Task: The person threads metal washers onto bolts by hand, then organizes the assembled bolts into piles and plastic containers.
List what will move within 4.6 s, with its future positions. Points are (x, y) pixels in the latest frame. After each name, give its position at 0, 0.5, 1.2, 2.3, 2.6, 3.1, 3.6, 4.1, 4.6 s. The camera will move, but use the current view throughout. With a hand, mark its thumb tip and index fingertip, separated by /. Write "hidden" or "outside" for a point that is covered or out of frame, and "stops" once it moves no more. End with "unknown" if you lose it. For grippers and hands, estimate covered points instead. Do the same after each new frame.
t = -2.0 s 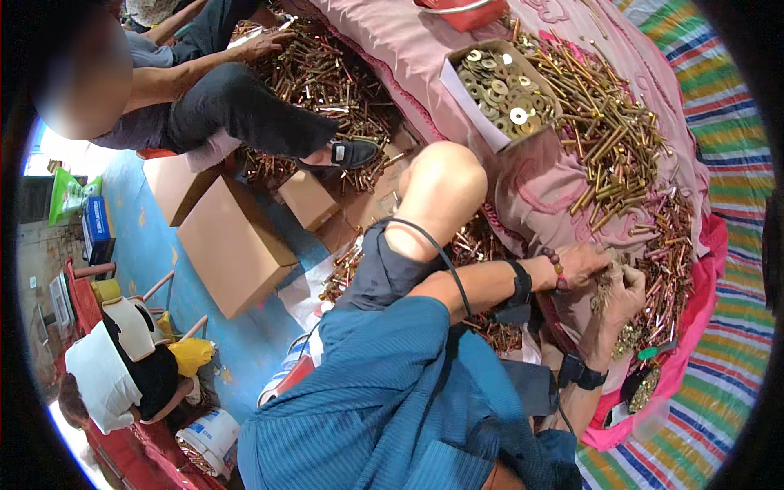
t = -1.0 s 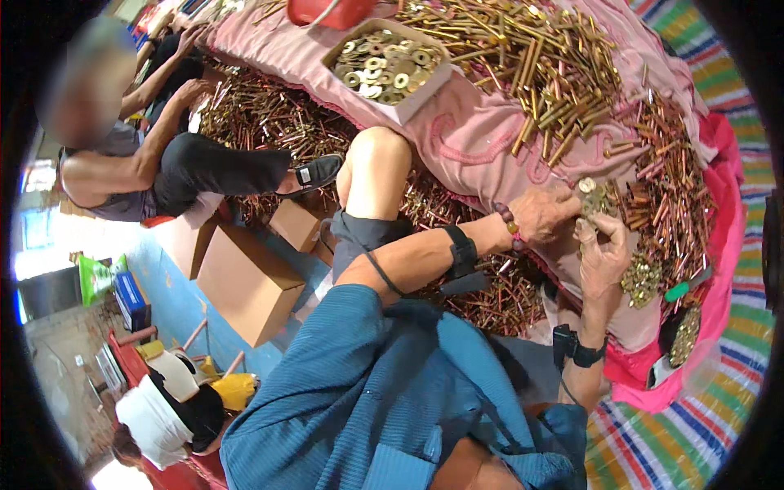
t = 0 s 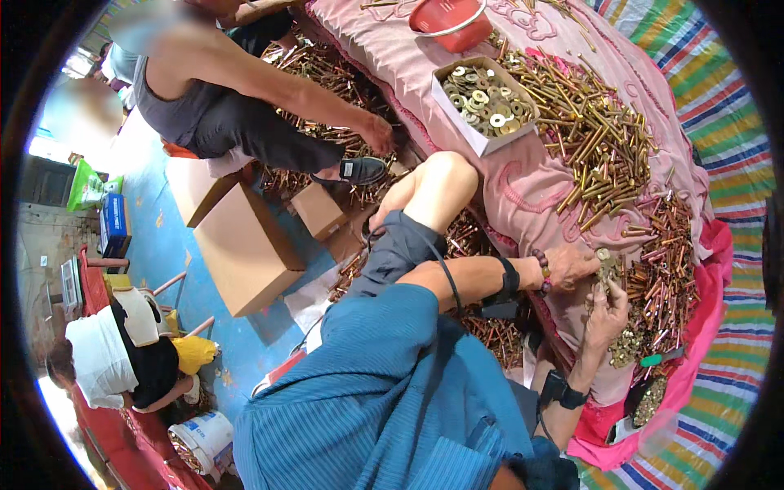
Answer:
brass bolt with copper sleeve: hidden hidden (586, 270) (566, 304) (563, 302) hidden hidden hidden hidden
long brass bolt: hidden hidden (584, 209) (584, 209) (584, 209) (589, 216) (594, 244) (599, 251) (591, 250)
left hand: (580, 280)/(594, 267) (591, 280)/(597, 268) (576, 269)/(590, 262) (563, 308)/(573, 289) (577, 248)/(574, 254) (590, 228)/(588, 236) (590, 255)/(596, 245) (588, 263)/(591, 257) (578, 259)/(589, 252)
right hand: (601, 286)/(607, 279) (609, 285)/(614, 277) (594, 274)/(608, 259) (583, 220)/(584, 238) (595, 234)/(591, 249) (606, 263)/(604, 262) (616, 260)/(614, 255) (616, 261)/(616, 252) (611, 256)/(609, 248)

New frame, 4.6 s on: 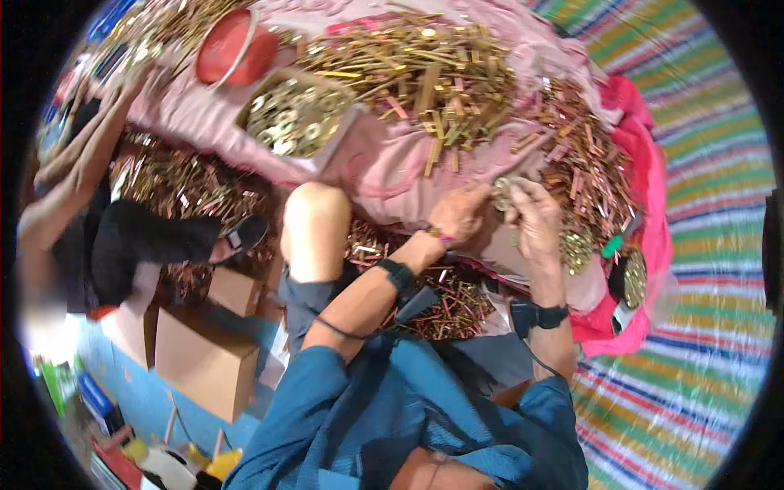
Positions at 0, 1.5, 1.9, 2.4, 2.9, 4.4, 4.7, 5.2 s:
long brass bolt: (492, 192) (494, 194) (493, 201) (495, 186) (494, 198) (484, 189) (484, 185) (477, 197)
flat brass washer: hidden (499, 192) (494, 204) hidden hidden (479, 192) (479, 191) hidden
copper sleeve tube: hidden hidden hidden hidden hidden (512, 170) (510, 174) (478, 183)
left hand: (485, 207)/(493, 193) (484, 204)/(486, 198) (481, 205)/(494, 189) (484, 206)/(506, 187) (479, 215)/(500, 206) (472, 211)/(486, 202) (474, 212)/(486, 204) (477, 202)/(477, 194)
right hand: (515, 189)/(510, 181) (520, 189)/(513, 186) (524, 199)/(519, 193) (538, 192)/(532, 187) (507, 189)/(501, 186) (519, 176)/(546, 147) (508, 181)/(531, 146) (521, 183)/(518, 180)

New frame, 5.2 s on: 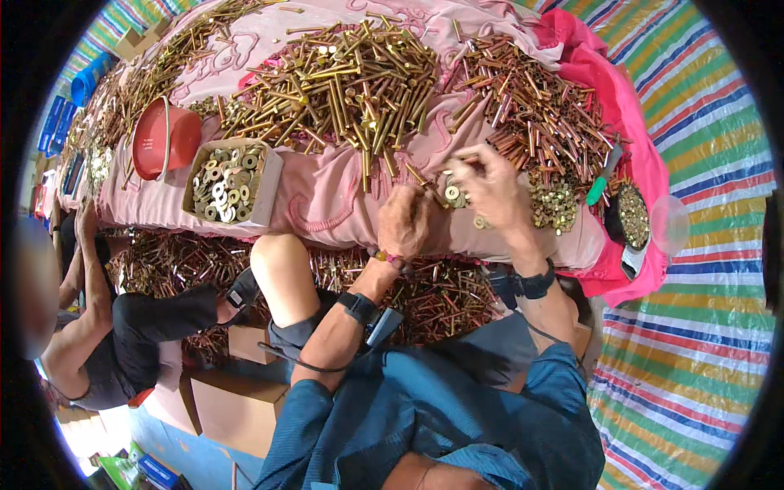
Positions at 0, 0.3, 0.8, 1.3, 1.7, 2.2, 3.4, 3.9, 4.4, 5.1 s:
long brass bolt: (419, 194) (389, 163) (413, 164) (429, 183) (433, 186) (421, 185) (434, 188) (433, 186) (427, 191) (424, 190)
copper sleeve tube: (418, 175) (418, 175) (431, 191) (450, 153) (456, 162) hidden hidden hidden hidden hidden
small hex nut: hidden hidden hidden hidden hidden hidden (462, 180) (439, 186) (436, 182) (427, 184)
left hand: (424, 198)/(420, 191) (402, 173)/(399, 171) (420, 168)/(412, 171) (431, 194)/(428, 186) (430, 198)/(432, 185) (424, 201)/(425, 184) (433, 208)/(434, 184) (436, 207)/(438, 182) (429, 211)/(434, 194) (431, 212)/(432, 194)
right hand: (455, 164)/(453, 162) (446, 207)/(453, 209) (438, 205)/(441, 198) (445, 155)/(463, 119) (448, 163)/(459, 132) (429, 181)/(429, 161) (468, 183)/(454, 171) (445, 189)/(439, 173) (432, 189)/(443, 181) (422, 195)/(437, 183)

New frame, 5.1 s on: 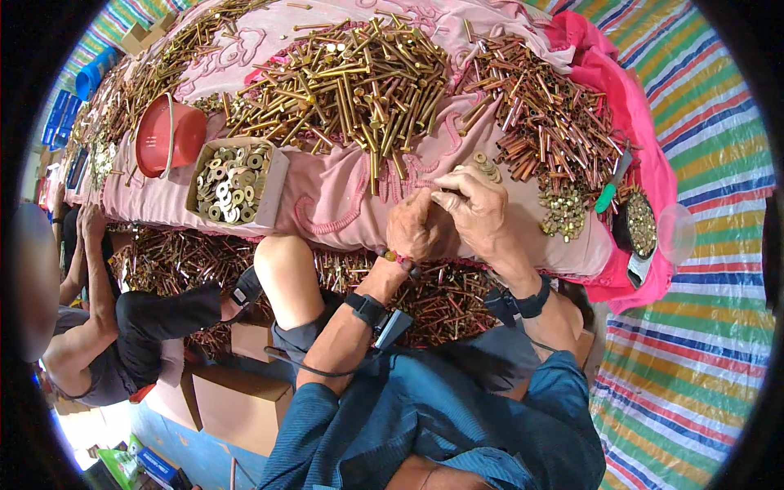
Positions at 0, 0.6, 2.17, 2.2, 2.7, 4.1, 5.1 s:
long brass bolt: (399, 165) (399, 165) (436, 195) stops
flat brass washer: hidden hidden (461, 172) (461, 172) (461, 172) (436, 194) (433, 198)
right hand: (429, 200)/(446, 187) (433, 202)/(452, 193) (459, 175)/(463, 164) (458, 175)/(462, 164) (461, 174)/(466, 166) (511, 154)/(509, 140) (520, 156)/(513, 148)

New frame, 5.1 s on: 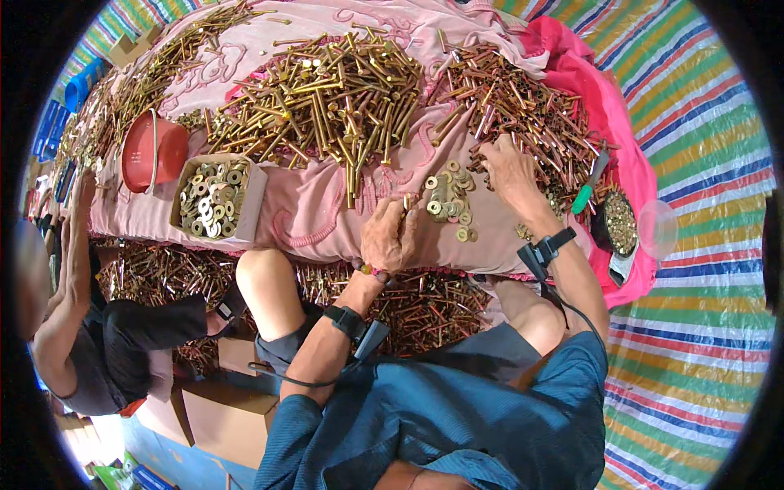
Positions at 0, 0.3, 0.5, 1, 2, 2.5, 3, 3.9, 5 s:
copper sleeve tube: hidden (494, 193) (497, 210) (496, 188) (415, 196) (402, 201) (405, 201) hidden hidden
small hex nut: hidden hidden hidden hidden hidden hidden (511, 211) (415, 198) (412, 199)
right hand: (494, 162)/(487, 155) (503, 181)/(510, 175) (512, 205)/(517, 197) (484, 208)/(490, 185) (456, 207)/(453, 186) (521, 233)/(524, 222) (511, 212)/(513, 203) (421, 198)/(414, 187) (413, 208)/(418, 193)

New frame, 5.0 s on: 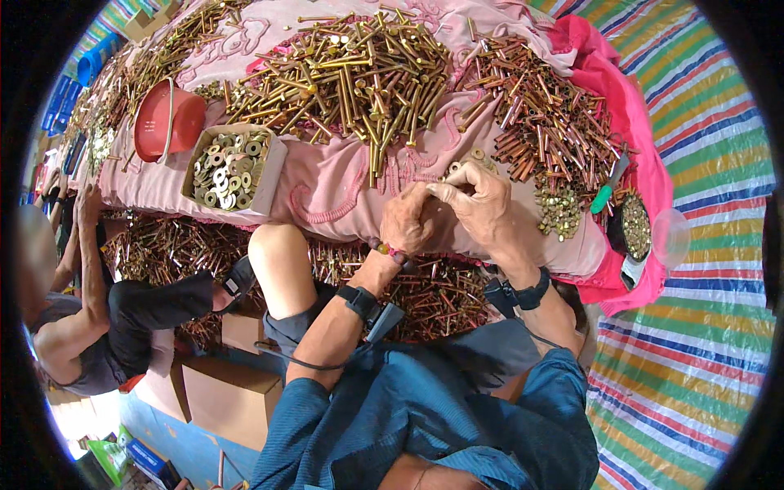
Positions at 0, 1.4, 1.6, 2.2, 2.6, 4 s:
long brass bolt: (429, 191) (452, 263) hidden hidden hidden hidden
long brass bolt: hidden (409, 171) (412, 176) (423, 189) (422, 187) (429, 191)
flat brass washer: hidden hidden hidden hidden (477, 157) (430, 192)
left hand: (434, 208)/(437, 188) (419, 180)/(427, 186) (423, 183)/(426, 191) (430, 196)/(423, 196) (430, 199)/(426, 193) (430, 207)/(432, 187)
right hand: (436, 192)/(442, 178) (438, 214)/(438, 211) (466, 214)/(468, 207) (478, 154)/(486, 149) (473, 156)/(475, 151) (501, 137)/(497, 131)

